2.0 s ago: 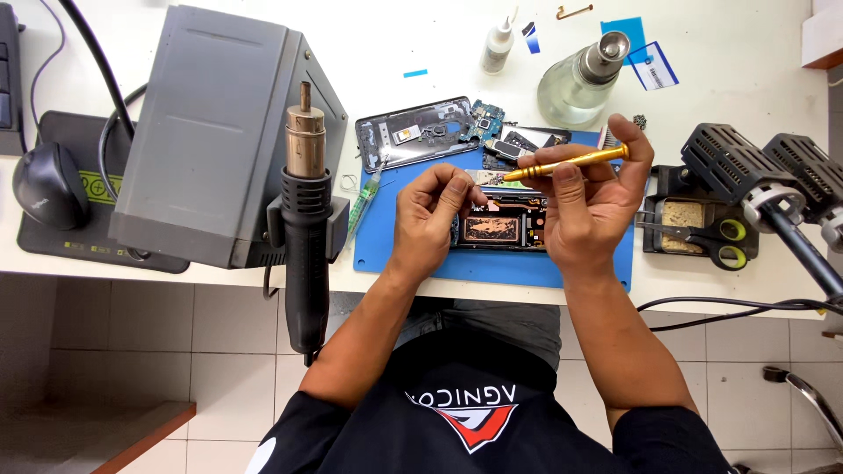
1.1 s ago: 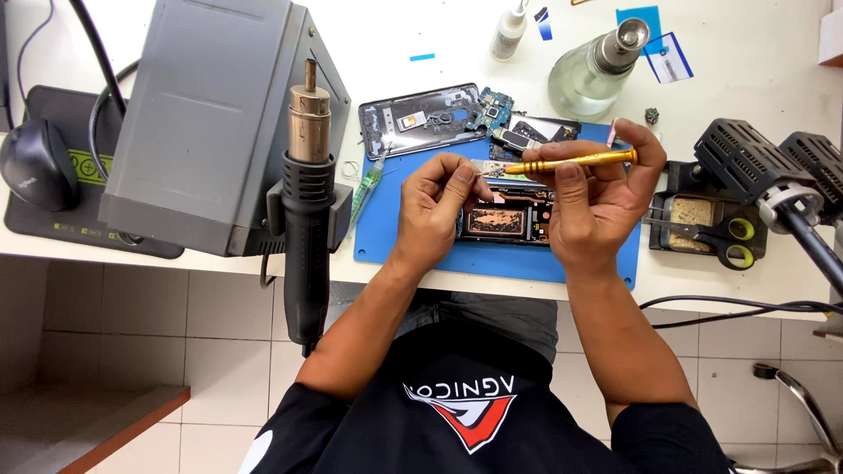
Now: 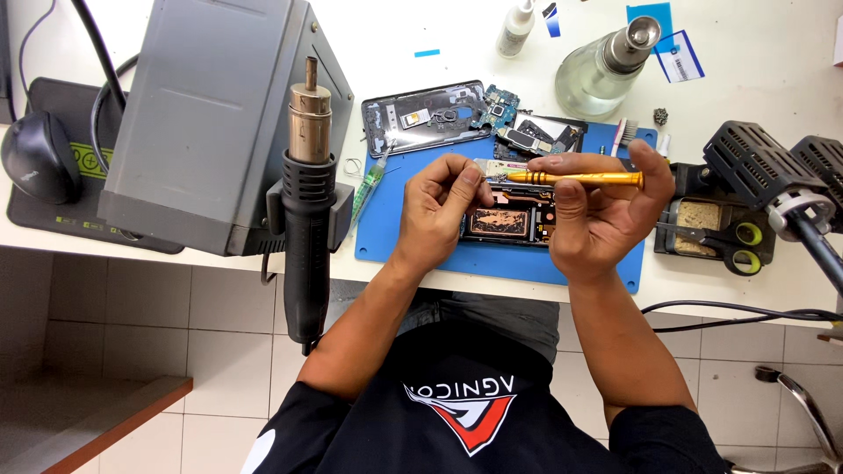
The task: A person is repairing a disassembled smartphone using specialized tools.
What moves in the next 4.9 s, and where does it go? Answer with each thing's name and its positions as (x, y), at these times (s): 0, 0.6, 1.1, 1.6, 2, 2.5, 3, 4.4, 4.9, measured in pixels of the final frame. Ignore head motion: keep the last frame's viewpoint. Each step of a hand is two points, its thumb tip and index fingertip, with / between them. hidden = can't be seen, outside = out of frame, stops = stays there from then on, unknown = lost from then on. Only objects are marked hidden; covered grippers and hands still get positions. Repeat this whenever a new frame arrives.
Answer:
gold precision screwdriver: (573, 178) (505, 164) (496, 163) (480, 173) (465, 172) (470, 164) (458, 177) (484, 154) (476, 168)
left hand: (477, 168)/(484, 183) (389, 147)/(438, 133) (388, 146)/(435, 131) (386, 147)/(426, 125) (386, 149)/(424, 126) (387, 149)/(423, 126) (388, 147)/(424, 125) (404, 145)/(427, 125) (403, 146)/(426, 124)
right hand: (567, 181)/(637, 146) (496, 174)/(522, 123) (489, 171)/(510, 124) (474, 180)/(480, 138) (459, 179)/(450, 139) (460, 175)/(456, 135) (455, 181)/(443, 157) (473, 162)/(487, 124) (468, 175)/(470, 146)

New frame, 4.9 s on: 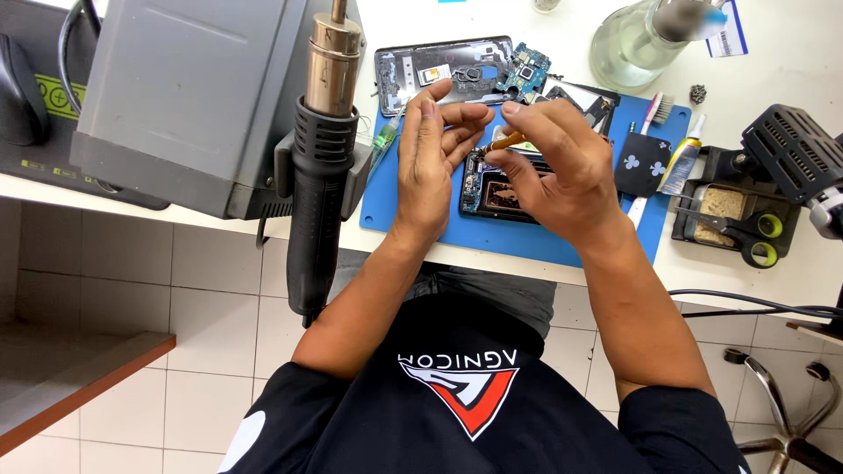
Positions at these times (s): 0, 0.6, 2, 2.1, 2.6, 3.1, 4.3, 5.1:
gold precision screwdriver: (508, 140) (518, 130) (557, 113) (555, 113) (559, 114) (585, 93) (602, 88) (597, 95)
left hand: (426, 108)/(451, 85) (436, 113)/(442, 85) (475, 172)/(462, 181) (475, 170)/(463, 180) (468, 164)/(471, 161) (487, 135)/(498, 127) (507, 121)/(513, 117) (535, 119)/(527, 114)
right hand: (495, 146)/(508, 114) (510, 140)/(525, 94) (554, 113)/(595, 58) (555, 113)/(593, 59) (558, 113)/(598, 57) (589, 87)/(643, 31) (610, 75)/(662, 30) (592, 87)/(651, 46)

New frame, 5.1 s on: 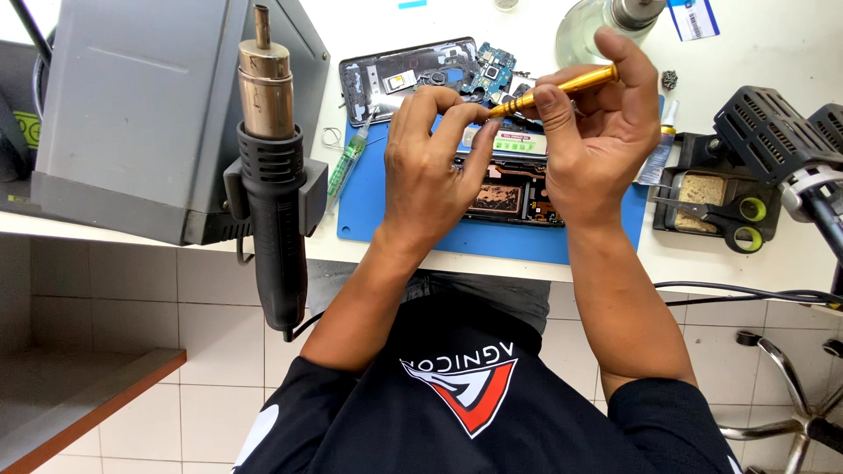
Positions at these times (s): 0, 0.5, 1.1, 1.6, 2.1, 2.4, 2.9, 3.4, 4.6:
gold precision screwdriver: (551, 92) (545, 100) (568, 88) (571, 88) (576, 87) (574, 88) (563, 99) (565, 98) (575, 101)
left hand: (493, 120)/(485, 115) (481, 119)/(480, 115) (489, 119)/(480, 100) (492, 115)/(472, 99) (491, 112)/(481, 93) (489, 110)/(487, 88) (483, 109)/(487, 104) (474, 104)/(480, 113) (458, 101)/(468, 121)
right hand: (545, 84)/(598, 39) (537, 99)/(593, 59) (566, 83)/(622, 52) (573, 80)/(622, 71) (579, 75)/(628, 62) (575, 75)/(625, 59) (556, 88)/(611, 70) (559, 90)/(613, 72) (577, 92)/(633, 71)

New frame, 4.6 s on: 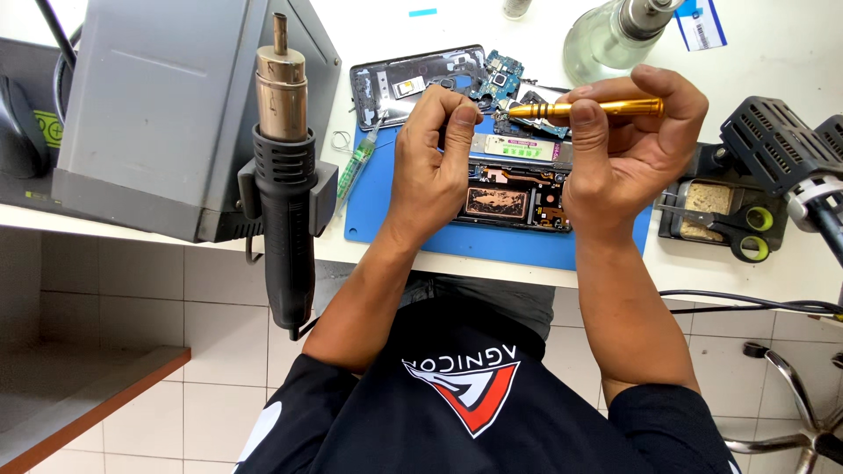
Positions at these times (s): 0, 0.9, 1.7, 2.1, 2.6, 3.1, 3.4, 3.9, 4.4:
gold precision screwdriver: (581, 109) (519, 133) (498, 137) (472, 149) (470, 142) (466, 147) (457, 151) (465, 140) (470, 142)
left hand: (466, 108)/(475, 127) (398, 93)/(447, 90) (396, 93)/(451, 92) (394, 93)/(448, 90) (392, 93)/(446, 90) (392, 92)/(444, 90) (390, 94)/(442, 90) (388, 93)/(434, 84) (392, 94)/(434, 82)
right hand: (582, 100)/(638, 81) (518, 129)/(551, 86) (486, 139)/(502, 100) (471, 154)/(456, 125) (459, 147)/(456, 113) (462, 153)/(445, 113) (458, 156)/(433, 134) (456, 156)/(450, 113) (440, 162)/(459, 123)

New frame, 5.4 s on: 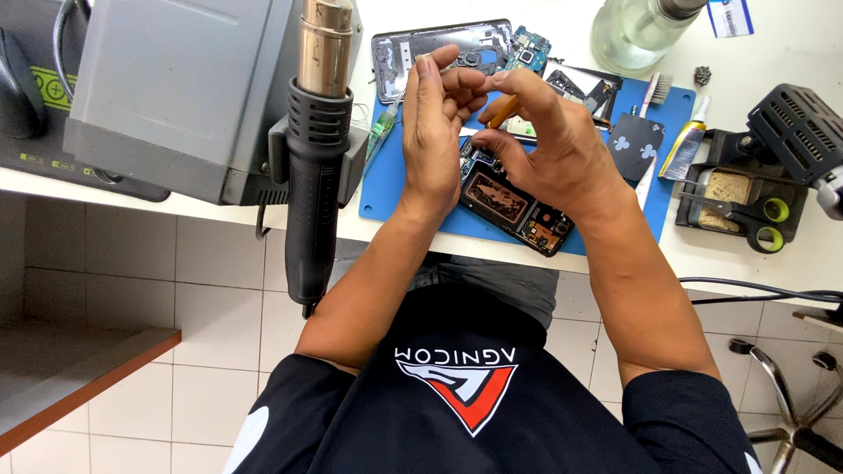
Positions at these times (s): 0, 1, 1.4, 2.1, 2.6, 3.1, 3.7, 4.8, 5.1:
gold precision screwdriver: (501, 112) (495, 124) (585, 93) (625, 95) (617, 90) (599, 93) (601, 81) (637, 76) (636, 78)
opened black smartphone chassis: (514, 200) (516, 202) (520, 192) (530, 180) stops
left hand: (423, 66)/(458, 51) (502, 224)/(472, 89) (502, 229)/(471, 103) (515, 226)/(471, 98) (428, 109)/(397, 53) (423, 109)/(408, 57) (500, 139)/(506, 119) (544, 105)/(563, 81) (553, 103)/(566, 84)
right hand: (477, 131)/(500, 84) (479, 134)/(486, 94) (520, 115)/(612, 40) (563, 105)/(676, 33) (566, 97)/(671, 35) (552, 99)/(640, 43) (558, 83)/(651, 10) (596, 84)/(717, 24) (597, 84)/(714, 25)

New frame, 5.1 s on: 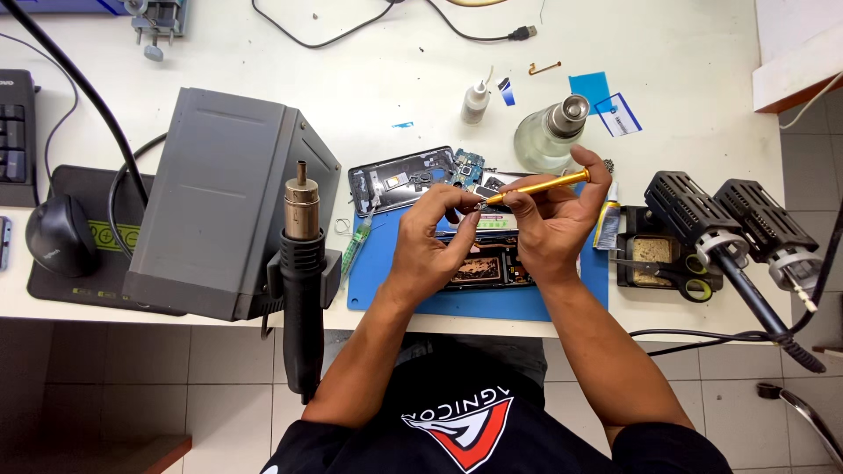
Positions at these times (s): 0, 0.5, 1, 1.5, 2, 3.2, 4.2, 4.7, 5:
gold precision screwdriver: (536, 187) (535, 187) (537, 187) (536, 188) (537, 188) (544, 197) (463, 231) (459, 233) (450, 244)
left hand: (477, 211)/(482, 199) (480, 214)/(482, 199) (482, 214)/(486, 201) (481, 210)/(486, 207) (478, 209)/(483, 209) (460, 202)/(464, 205) (376, 172)/(417, 175) stops
right hand: (508, 194)/(580, 148) (508, 191)/(575, 148) (507, 191)/(574, 149) (503, 188)/(570, 149) (500, 187)/(572, 149) (513, 206)/(594, 166) (444, 249)/(457, 200) (442, 252)/(451, 205) (438, 259)/(439, 227)

